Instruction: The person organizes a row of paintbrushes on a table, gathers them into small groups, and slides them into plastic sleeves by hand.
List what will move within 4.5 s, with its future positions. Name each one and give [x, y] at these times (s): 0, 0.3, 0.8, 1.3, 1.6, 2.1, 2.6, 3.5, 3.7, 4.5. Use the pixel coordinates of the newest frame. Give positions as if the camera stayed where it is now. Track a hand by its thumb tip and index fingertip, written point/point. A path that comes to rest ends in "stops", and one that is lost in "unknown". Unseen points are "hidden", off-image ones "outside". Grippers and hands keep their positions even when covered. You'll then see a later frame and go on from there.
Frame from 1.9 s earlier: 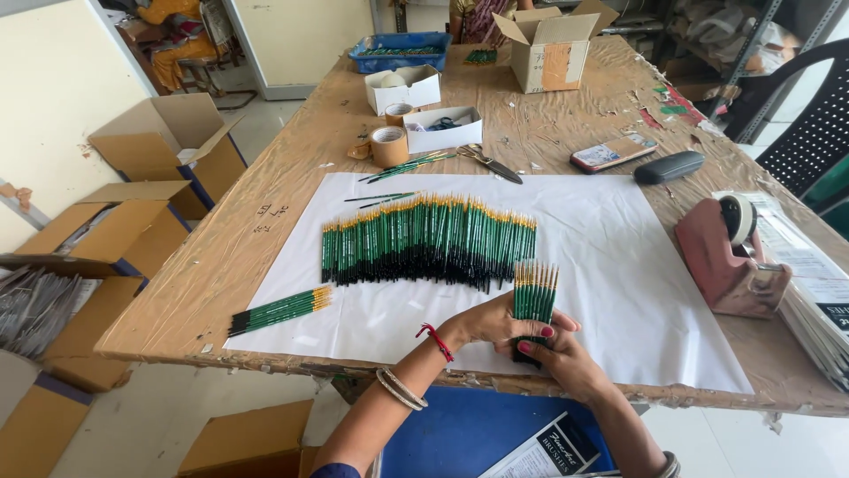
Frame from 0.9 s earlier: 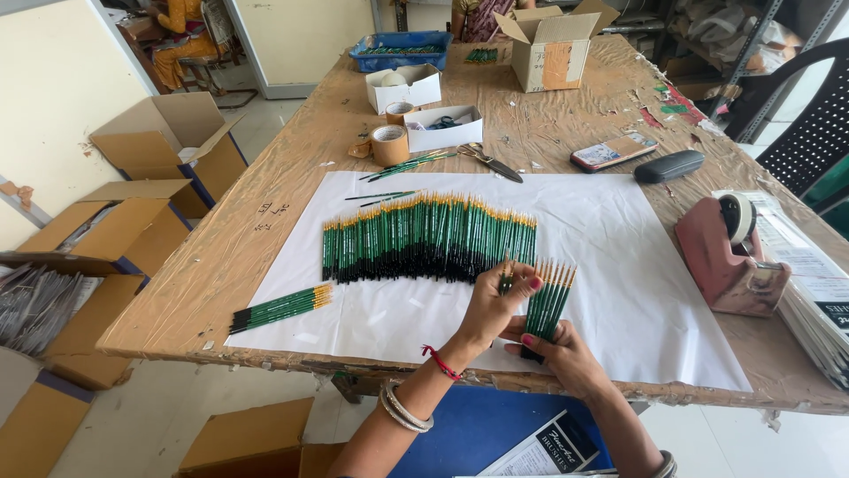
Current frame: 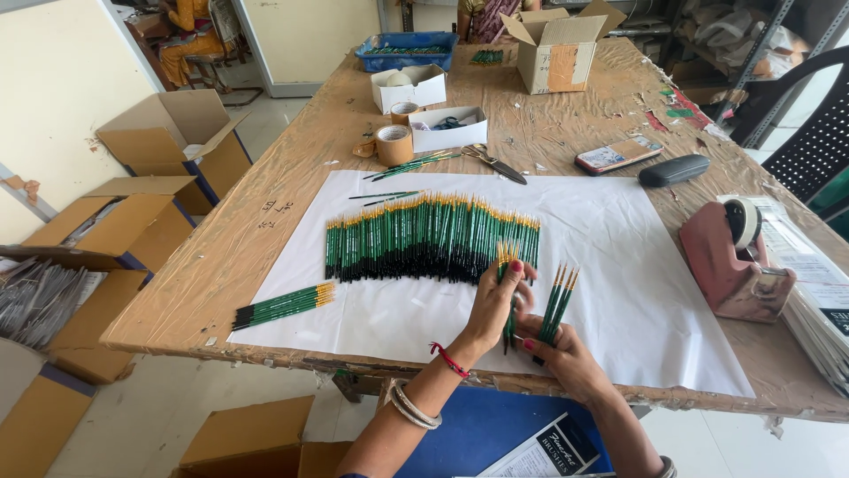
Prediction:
bunch of green paintbrushes: [531, 308] [531, 305] [504, 294] [366, 308] [350, 318] [347, 315] [345, 305] [316, 313] stops
bunch of green paintbrushes: hidden hidden hidden hidden hidden [547, 257] [593, 228] [540, 317] [543, 317] [534, 318]
left hand: [521, 268]/[531, 267] [552, 290]/[550, 283] [537, 295]/[535, 303] [396, 316]/[365, 314] [381, 327]/[351, 307] [372, 319]/[350, 301] [377, 309]/[353, 290] [549, 340]/[549, 331] [552, 355]/[548, 339] [540, 342]/[550, 326]
right hand: [524, 340]/[510, 320] [520, 341]/[508, 331] [520, 357]/[508, 324] [530, 351]/[515, 330] [551, 295]/[545, 284] [533, 243]/[549, 247] [576, 225]/[576, 217] [523, 350]/[515, 340] [521, 353]/[517, 341] [514, 351]/[507, 343]

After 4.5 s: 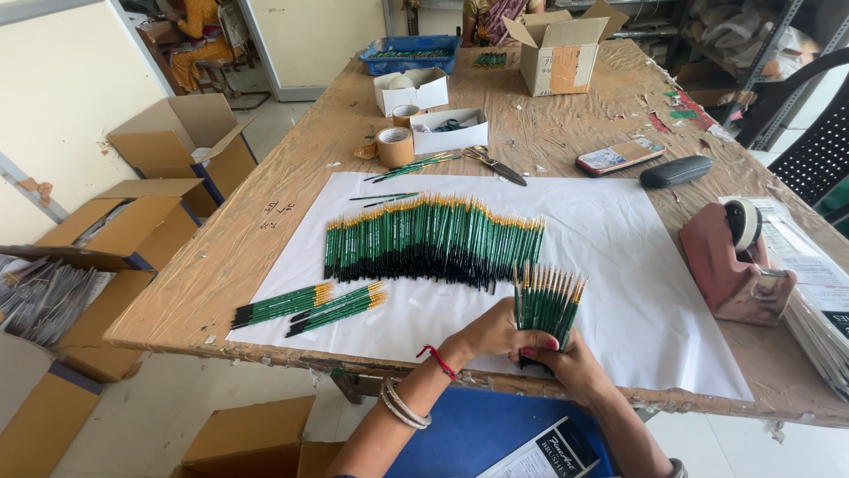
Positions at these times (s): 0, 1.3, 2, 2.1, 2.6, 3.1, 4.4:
bunch of green paintbrushes: [545, 316] [553, 314] [560, 319] [561, 319] [594, 312] [567, 318] [549, 318]
single green paintbrush: hidden hidden hidden hidden [468, 200] [379, 184] [379, 184]
left hand: [551, 339]/[561, 324] [516, 270]/[526, 273] [547, 294]/[545, 292] [540, 289]/[539, 288] [511, 229]/[513, 223] [535, 281]/[552, 287] [572, 303]/[572, 304]
right hand: [525, 348]/[518, 341] [530, 342]/[519, 320] [531, 346]/[520, 327] [533, 344]/[520, 327] [555, 332]/[545, 320] [536, 343]/[522, 324] [538, 349]/[524, 331]

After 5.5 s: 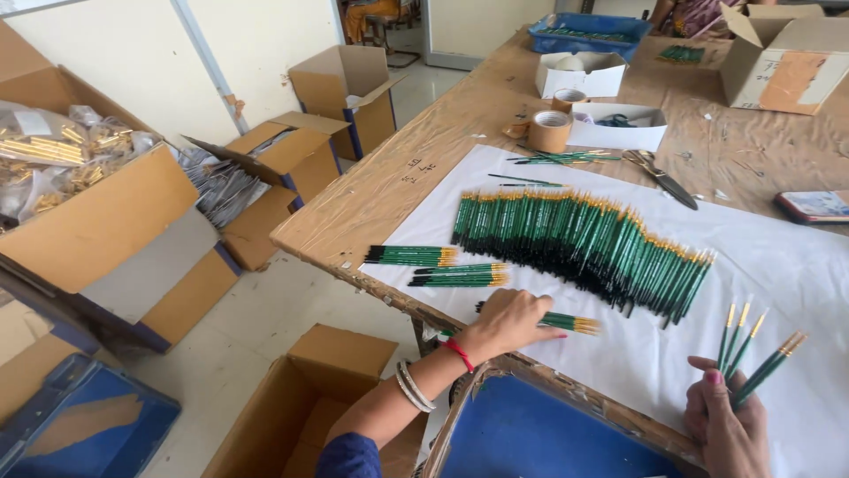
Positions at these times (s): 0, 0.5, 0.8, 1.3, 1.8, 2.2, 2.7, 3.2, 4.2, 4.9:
bunch of green paintbrushes: [541, 317] [508, 311] [509, 311] [516, 307] [509, 306] stops
bunch of green paintbrushes: hidden hidden [689, 296] [811, 347] [713, 355] [688, 361] [684, 362] [679, 362] [672, 364] [671, 358]
left hand: [570, 339]/[542, 323] [535, 335]/[520, 304] [535, 331]/[517, 300] [537, 299]/[524, 293] [709, 357]/[714, 363] [705, 408]/[711, 387] [696, 399]/[709, 391] [691, 396]/[715, 390] [686, 401]/[708, 401] [683, 393]/[705, 381]
right hand: [713, 371]/[691, 367] [718, 284]/[737, 309] [681, 283]/[707, 290] [752, 338]/[735, 329] [664, 376]/[653, 377] [649, 387]/[650, 372] [643, 389]/[645, 371] [641, 389]/[643, 375] [639, 394]/[631, 389] [640, 388]/[644, 371]

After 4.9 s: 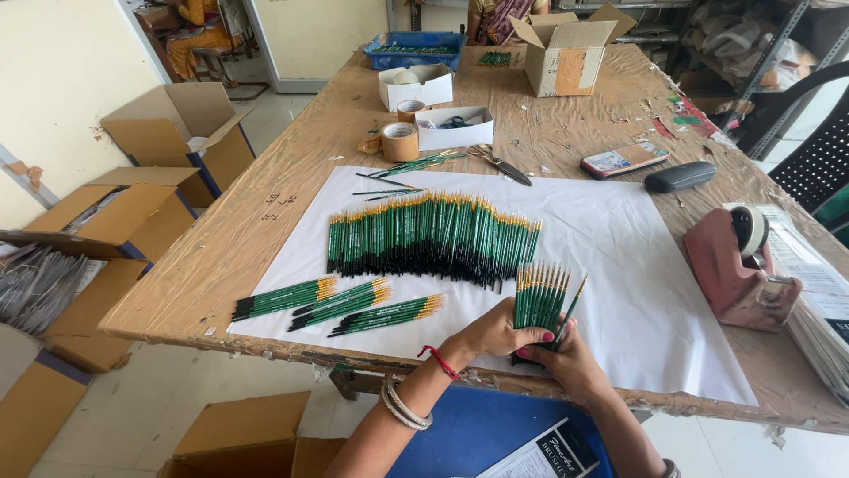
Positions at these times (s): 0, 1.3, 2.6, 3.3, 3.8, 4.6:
bunch of green paintbrushes: [539, 312] [540, 310] [554, 313] [556, 309] [555, 311] [542, 312]
left hand: [552, 338]/[565, 323] [546, 323]/[559, 315] [502, 249]/[519, 245] [525, 273]/[536, 273] [553, 288]/[552, 282] [537, 276]/[549, 277]

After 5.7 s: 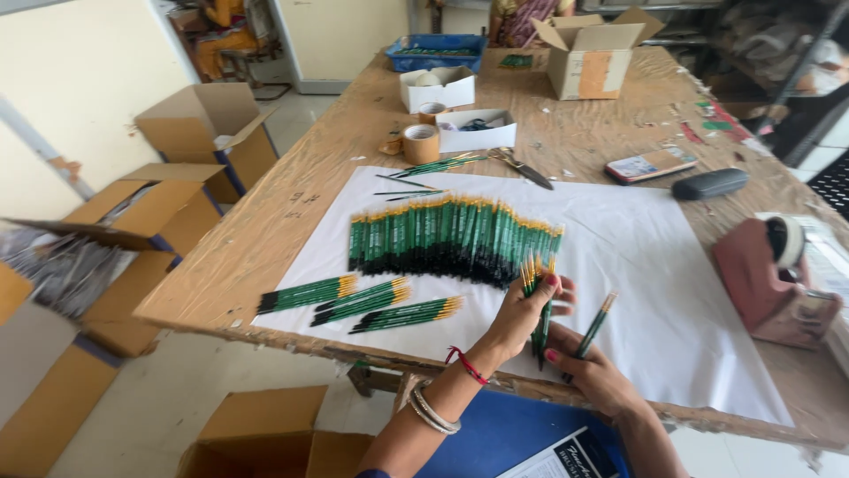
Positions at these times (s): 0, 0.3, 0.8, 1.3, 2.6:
bunch of green paintbrushes: [540, 308] [534, 319] [484, 328] [477, 325] [466, 316]
bunch of green paintbrushes: hidden hidden hidden [567, 248] [587, 318]
left hand: [558, 281]/[563, 294] [557, 332]/[533, 340] [522, 348]/[496, 322] [513, 342]/[491, 320] [599, 303]/[610, 299]
right hand: [551, 355]/[538, 327] [588, 329]/[575, 326] [575, 247]/[590, 251] [557, 241]/[571, 253] [560, 350]/[553, 335]

